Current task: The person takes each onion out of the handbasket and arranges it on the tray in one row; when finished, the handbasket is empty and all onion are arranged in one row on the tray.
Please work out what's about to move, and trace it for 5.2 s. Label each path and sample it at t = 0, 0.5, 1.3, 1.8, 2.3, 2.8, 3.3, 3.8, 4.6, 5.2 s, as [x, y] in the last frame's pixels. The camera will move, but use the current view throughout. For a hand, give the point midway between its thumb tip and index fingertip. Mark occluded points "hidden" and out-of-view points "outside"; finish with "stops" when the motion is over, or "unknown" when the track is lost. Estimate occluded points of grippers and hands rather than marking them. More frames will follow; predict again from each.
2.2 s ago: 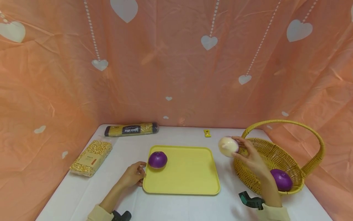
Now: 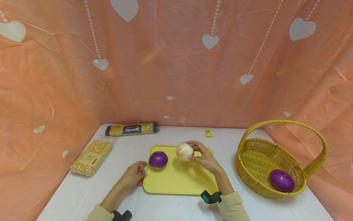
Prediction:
white onion: [184, 152] [181, 157] stops
right hand: [186, 151] [181, 155] [179, 157] [179, 157] [180, 156] [181, 157] [181, 158] [181, 158] [185, 155] [198, 151]

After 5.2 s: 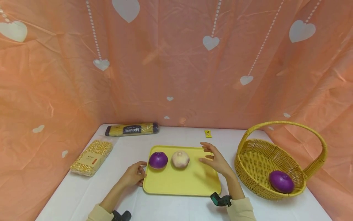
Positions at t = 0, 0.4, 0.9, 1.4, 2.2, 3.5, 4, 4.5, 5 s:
right hand: [198, 151] [209, 148] [222, 148] [233, 150] [252, 156] [275, 162] [275, 164] [275, 165] [271, 167]

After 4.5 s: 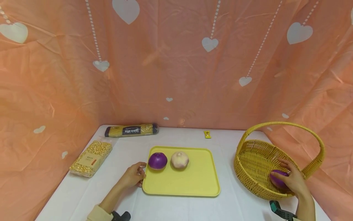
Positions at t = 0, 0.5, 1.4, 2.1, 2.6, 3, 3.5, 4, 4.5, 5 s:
purple onion: [280, 180] [279, 179] [275, 177] [270, 167] [262, 162] [255, 159] [241, 156] [225, 155] [214, 155] [208, 156]
right hand: [273, 166] [270, 167] [267, 171] [264, 163] [257, 159] [250, 157] [235, 155] [219, 154] [208, 155] [202, 156]

